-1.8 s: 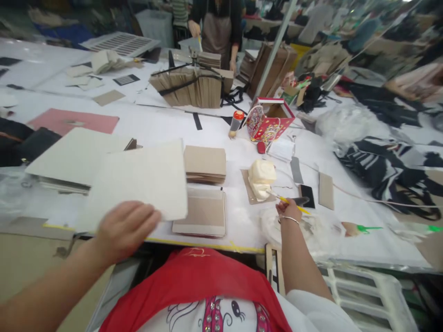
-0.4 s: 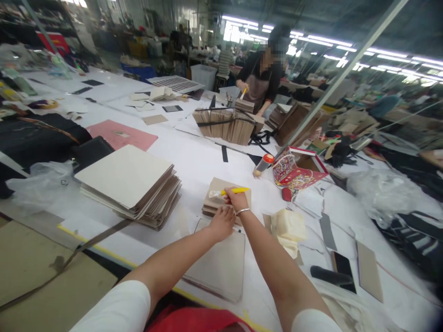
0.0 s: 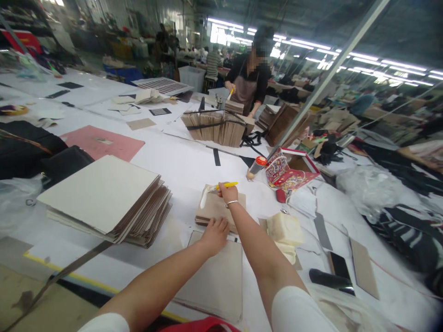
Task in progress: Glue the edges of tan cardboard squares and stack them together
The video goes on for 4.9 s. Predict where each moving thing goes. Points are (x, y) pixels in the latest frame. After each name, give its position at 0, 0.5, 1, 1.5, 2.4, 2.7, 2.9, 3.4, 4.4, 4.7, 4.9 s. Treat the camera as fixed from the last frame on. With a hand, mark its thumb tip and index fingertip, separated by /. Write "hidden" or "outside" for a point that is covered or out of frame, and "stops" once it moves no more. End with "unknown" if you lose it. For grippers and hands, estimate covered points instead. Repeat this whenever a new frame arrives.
yellow glue brush: (224, 186) (263, 202) (282, 239) (253, 249) (265, 288) (253, 278) (249, 274) (246, 271) (245, 268) (243, 268) (241, 267)
tan cardboard square: (219, 204) (219, 204) (219, 204) (220, 210) (220, 267) (213, 264) stops
left hand: (229, 240)/(230, 223) (229, 226)/(231, 217) (229, 224)/(228, 222) (221, 231)/(216, 225) (185, 278)/(184, 280) (180, 279)/(177, 287) (179, 280)/(175, 288) (182, 278)/(175, 288) (181, 277)/(175, 285) stops
right hand: (221, 184)/(220, 187) (258, 198)/(256, 201) (276, 232)/(272, 229) (245, 243)/(249, 240) (252, 283)/(258, 280) (244, 273)/(247, 271) (241, 269)/(245, 268) (240, 267)/(243, 265) stops

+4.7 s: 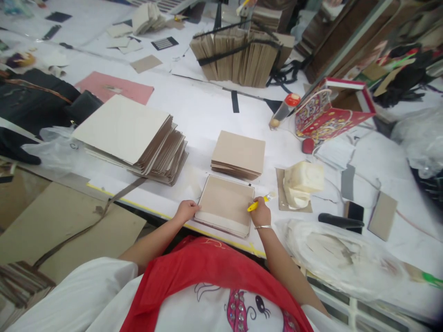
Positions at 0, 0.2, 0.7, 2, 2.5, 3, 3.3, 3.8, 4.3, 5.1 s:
yellow glue brush: (255, 205) (254, 204) (234, 183) (245, 205) (253, 205) (259, 195) (256, 194) (253, 194) (278, 197) (186, 179)
thin whitish strip: hidden hidden hidden (188, 181) (224, 206) (230, 185) stops
off-white rounded panel: (122, 128) (122, 128) (122, 128) (122, 128) (122, 128) (122, 128) (122, 128) (122, 128) (122, 128) (121, 139)
left hand: (200, 207)/(197, 211) (200, 207)/(194, 210) (215, 209)/(218, 206) (196, 189)/(194, 188) (219, 212)/(223, 206) (215, 181)/(210, 185) (213, 179)/(210, 181) (213, 179)/(210, 180) (178, 180)/(173, 170) (135, 166)/(139, 164)
right hand: (251, 204)/(254, 201) (251, 204)/(256, 201) (231, 177)/(227, 180) (238, 201)/(237, 195) (241, 202)/(250, 200) (252, 192)/(258, 190) (250, 192)/(255, 189) (250, 191)/(255, 189) (267, 191)/(275, 187) (174, 180)/(181, 172)

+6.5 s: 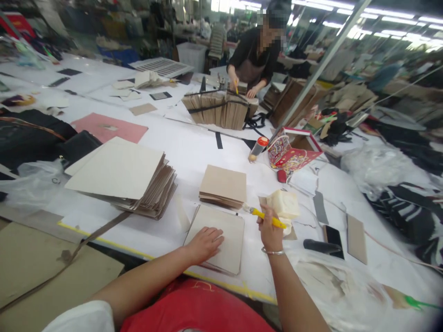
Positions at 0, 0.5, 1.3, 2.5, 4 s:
yellow glue brush: (231, 208) (219, 173) (248, 191) (259, 237) (247, 235)
tan cardboard square: (224, 183) (224, 183) (224, 183) (221, 219) (217, 230)
left hand: (219, 249)/(224, 237) (230, 213)/(229, 195) (228, 196)/(229, 191) (208, 226)/(205, 217) (192, 230)/(189, 231)

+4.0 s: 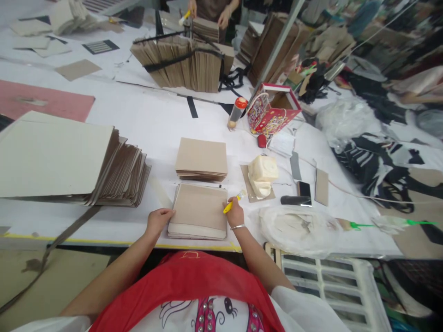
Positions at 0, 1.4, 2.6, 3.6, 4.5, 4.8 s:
yellow glue brush: (230, 205) (227, 204) (238, 195) (200, 219) (217, 213) (234, 205)
thin whitish strip: (161, 194) (161, 194) (161, 194) (155, 198) (195, 212) (203, 203)
left hand: (174, 212)/(172, 213) (172, 211)/(171, 214) (188, 220)/(191, 211) (161, 203)/(162, 204) (197, 224)/(202, 207) (195, 212)/(192, 211)
right hand: (225, 203)/(228, 202) (222, 203)/(227, 201) (233, 191)/(233, 193) (193, 219)/(190, 214) (208, 214)/(211, 209) (224, 206)/(227, 201)

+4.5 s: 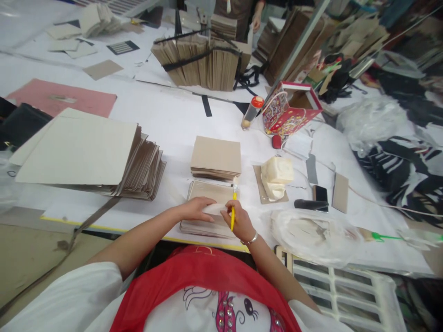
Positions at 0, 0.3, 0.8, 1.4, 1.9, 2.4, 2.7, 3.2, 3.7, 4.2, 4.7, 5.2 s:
yellow glue brush: (233, 212) (250, 205) (242, 195) (240, 193) (248, 193) (220, 190) (185, 186) (239, 215) (263, 196) (205, 186) (250, 200) (252, 216)
thin whitish strip: (213, 209) (221, 201) (217, 186) (218, 185) (212, 187) (212, 187) (212, 187) hidden hidden hidden hidden hidden
off-white rounded panel: (79, 149) (79, 149) (79, 149) (79, 149) (79, 149) (88, 154) (123, 180) (212, 211) stops
left hand: (213, 221)/(217, 205) (212, 209)/(208, 208) (200, 186)/(195, 190) (201, 186)/(194, 189) (193, 189)/(190, 187) (114, 186)/(111, 176) (143, 213)/(155, 206) (200, 232)/(204, 228) (209, 237)/(208, 235) (215, 235)/(222, 226) stops
right hand: (224, 212)/(226, 207) (240, 205)/(243, 200) (236, 194)/(240, 189) (236, 193)/(240, 189) (242, 193)/(248, 188) (210, 192)/(213, 185) (173, 192)/(181, 184) (233, 215)/(235, 212) (258, 192)/(253, 187) (198, 188)/(198, 191) (245, 200)/(243, 199) (240, 216)/(237, 215)

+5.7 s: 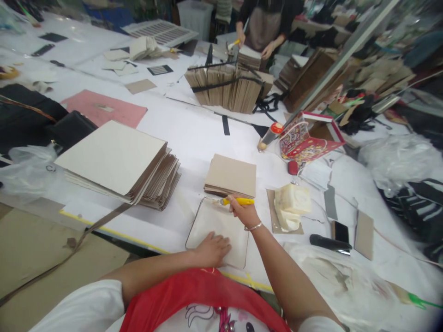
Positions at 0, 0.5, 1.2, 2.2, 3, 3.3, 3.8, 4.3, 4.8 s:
yellow glue brush: (236, 201) (227, 163) (268, 172) (263, 226) (255, 245) (253, 242) stops
tan cardboard square: (232, 174) (232, 174) (232, 174) (234, 189) (220, 227) stops
left hand: (225, 260)/(231, 245) (237, 203)/(239, 187) (238, 196)/(240, 187) (233, 210)/(227, 200) (198, 226)/(193, 232) stops
right hand: (231, 195)/(228, 198) (221, 159)/(221, 164) (265, 170)/(264, 170) (256, 220)/(260, 219) (249, 240)/(250, 239) (247, 238)/(248, 237) stops

